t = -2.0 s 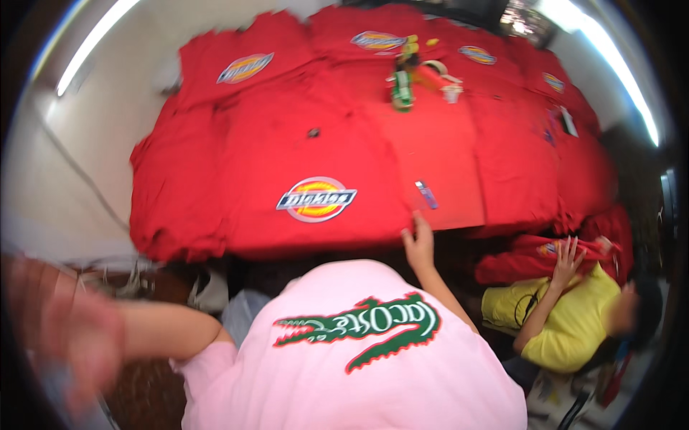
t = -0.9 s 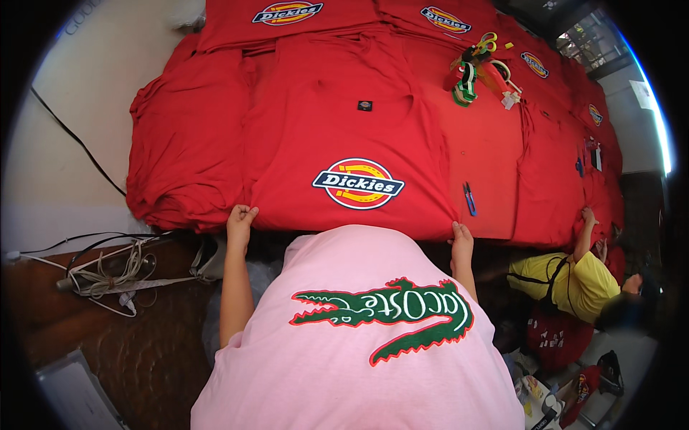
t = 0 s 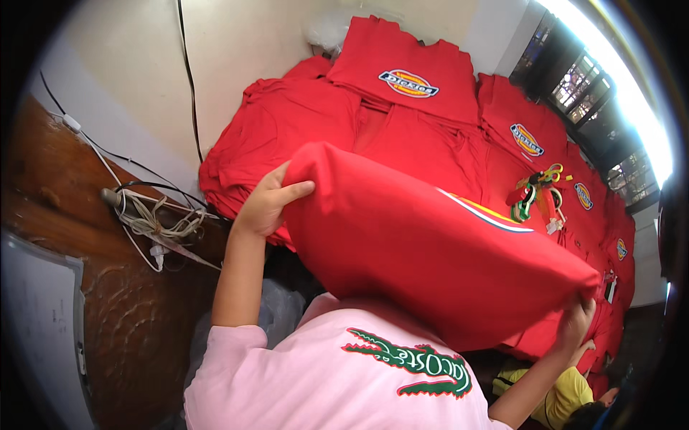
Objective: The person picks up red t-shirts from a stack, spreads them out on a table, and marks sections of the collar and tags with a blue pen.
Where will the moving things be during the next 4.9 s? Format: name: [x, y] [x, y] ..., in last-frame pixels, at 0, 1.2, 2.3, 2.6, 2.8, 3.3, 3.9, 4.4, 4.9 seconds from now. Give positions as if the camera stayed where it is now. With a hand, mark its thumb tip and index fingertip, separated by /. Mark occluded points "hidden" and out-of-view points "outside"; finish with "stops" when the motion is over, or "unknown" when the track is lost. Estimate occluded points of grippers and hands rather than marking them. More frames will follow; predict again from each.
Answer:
red Dickies t-shirt: [420, 253] [375, 43] outside [320, 123] [329, 142] [471, 267] outside [484, 426] [522, 314]
left hand: [310, 182]/[317, 157] outside outside [361, 132]/[371, 91] [410, 201]/[429, 173] [486, 272]/[510, 260] [569, 266]/[581, 281] [531, 346]/[532, 343] [560, 225]/[559, 226]
right hand: [579, 299]/[581, 285] [516, 28]/[523, 31] [416, 154]/[449, 123] [404, 158]/[440, 122] [388, 233]/[392, 221] [484, 373]/[493, 362] outside outside outside/[550, 426]

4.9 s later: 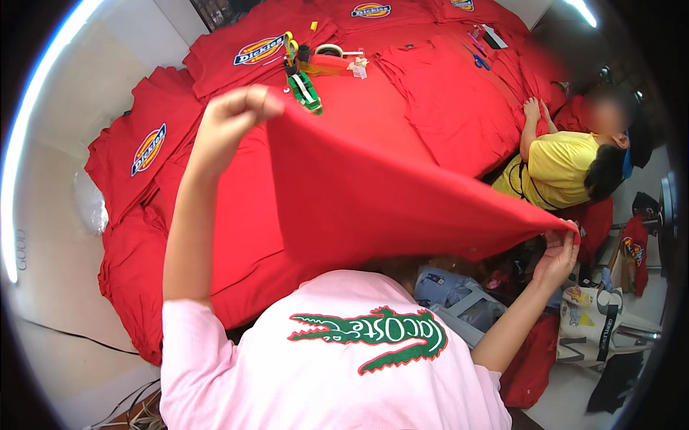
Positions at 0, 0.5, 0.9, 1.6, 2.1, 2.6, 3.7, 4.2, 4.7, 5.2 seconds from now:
red Dickies t-shirt: [377, 199] [384, 144] [375, 167] [344, 123] [348, 107] [399, 158] [379, 157] stops
red Dickies t-shirt: [253, 220] [253, 220] [253, 220] [253, 220] [253, 220] [253, 220] [253, 220] [253, 220] [249, 229] [257, 234]
blue thread snips: hidden hidden hidden [376, 192] [435, 185] [528, 100] [424, 193] [346, 195] [357, 194] [361, 210]
left hand: [270, 110]/[272, 112] [290, 76]/[292, 77] [289, 118]/[290, 119] [335, 65]/[340, 67] [332, 38]/[334, 40] [326, 103]/[321, 114] [307, 276]/[305, 272] [227, 310]/[217, 307] [212, 299]/[210, 303] [204, 269]/[198, 270]
right hand: [572, 233]/[572, 221] [472, 274]/[469, 265] [418, 262]/[415, 257] [383, 201]/[387, 189] [426, 187]/[426, 182] [511, 86]/[510, 80] [424, 195]/[419, 188] [337, 199]/[341, 193] [346, 192]/[348, 191] [353, 213]/[356, 208]

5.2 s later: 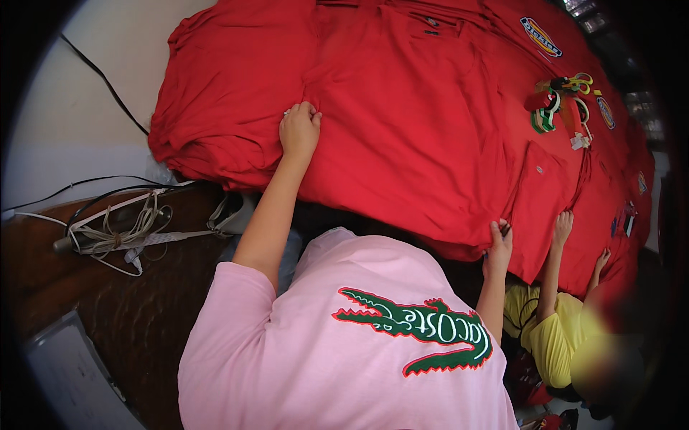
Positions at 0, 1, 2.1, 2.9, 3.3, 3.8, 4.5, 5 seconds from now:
red Dickies t-shirt: [398, 140] [406, 160] [418, 160] [414, 178] [410, 191] [370, 195] [394, 199] [405, 196]
blue thread snips: [503, 231] [510, 168] [533, 199] [452, 161] [443, 155] [430, 145] [475, 178] [446, 199]
left hand: [320, 114]/[311, 109] [341, 108]/[332, 94] [342, 69]/[371, 84] [405, 140]/[424, 148] [412, 146]/[429, 151] [352, 188]/[365, 183] [392, 195]/[394, 188] [418, 191]/[427, 183]
right hand: [495, 225]/[498, 224] [493, 158]/[496, 154] [529, 180]/[524, 176] [451, 166]/[443, 164] [457, 166]/[453, 159] [419, 143]/[411, 145] [456, 178]/[446, 187] [436, 202]/[435, 198]

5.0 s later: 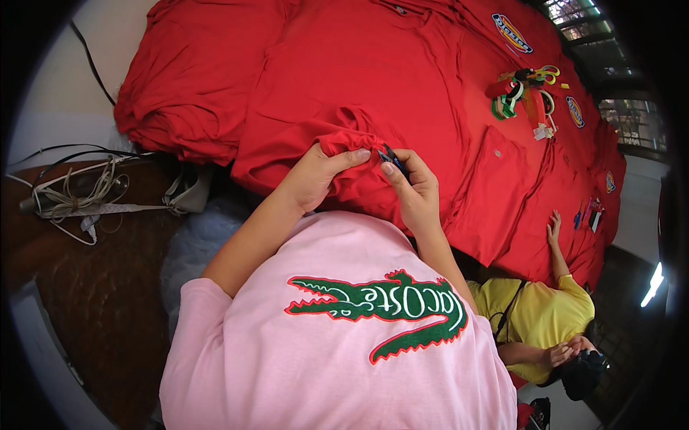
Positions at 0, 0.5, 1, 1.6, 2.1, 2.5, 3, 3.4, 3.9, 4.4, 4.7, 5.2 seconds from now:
red Dickies t-shirt: [355, 167] [350, 161] [350, 159] [343, 153] [336, 156] [364, 127] [367, 117] [365, 117] [368, 102] [363, 103] [365, 109] [391, 117]
blue thread snips: [394, 162] [378, 143] [375, 137] [480, 196] [421, 222] [562, 195] [477, 179] [475, 182] [460, 178] [481, 180] [497, 199] [471, 220]
left hand: [365, 152]/[374, 146] [355, 139]/[367, 131] [354, 136]/[365, 129] [245, 72]/[270, 82] [268, 142]/[261, 131] [204, 22]/[212, 19] [268, 96]/[266, 88] [272, 68]/[262, 76] [270, 99]/[278, 85] [242, 106]/[248, 96] [237, 98]/[236, 97] [342, 139]/[346, 132]
right hand: [383, 164]/[383, 162] [373, 150]/[370, 150] [374, 147]/[368, 151] [466, 186]/[467, 185] [405, 226]/[413, 231] [548, 180]/[550, 190] [462, 171]/[467, 169] [463, 173]/[466, 179] [451, 176]/[460, 163] [471, 174]/[472, 165] [485, 189]/[488, 188] [461, 217]/[471, 216]

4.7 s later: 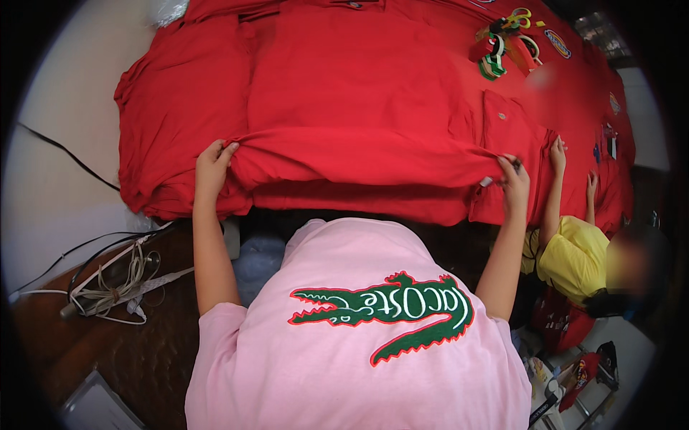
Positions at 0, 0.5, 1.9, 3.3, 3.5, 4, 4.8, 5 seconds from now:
red Dickies t-shirt: [361, 118] [388, 117] [411, 111] [367, 124] [359, 123] [363, 128] [408, 122] [415, 146]
blue thread snips: [516, 166] [497, 192] [501, 183] stops
left hand: [234, 147]/[233, 146] [349, 155]/[350, 146] [414, 171]/[411, 174] [253, 136]/[255, 127] [270, 135]/[270, 127] [290, 230]/[291, 222] [370, 133]/[373, 123] [433, 168]/[453, 146]
right hand: [502, 158]/[504, 156] [486, 191]/[496, 187] [460, 173]/[459, 169] [496, 132]/[495, 127] [438, 131]/[438, 113] [440, 173]/[440, 168] [490, 168]/[501, 124] [445, 141]/[471, 89]

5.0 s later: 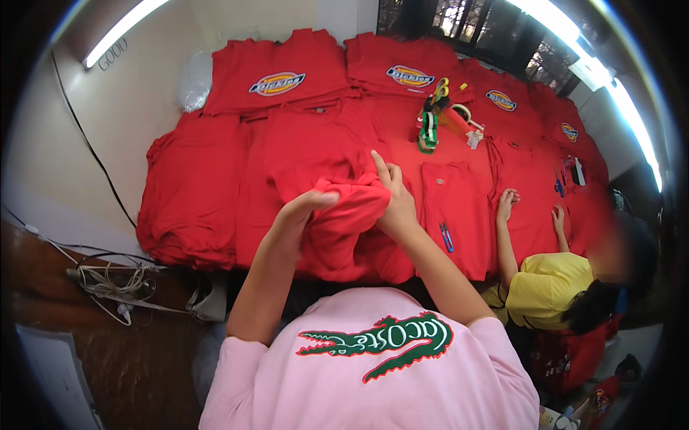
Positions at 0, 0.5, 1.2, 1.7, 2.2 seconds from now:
red Dickies t-shirt: [339, 204] [305, 244] [371, 246] [336, 187] [321, 157]
left hand: [317, 196]/[343, 188] [325, 247]/[325, 225] [215, 247]/[225, 247] [217, 248]/[215, 231] [145, 164]/[144, 135]
right hand: [367, 201]/[378, 157] [342, 222]/[313, 233] [480, 194]/[474, 182] [484, 249]/[472, 244] [584, 117]/[569, 90]

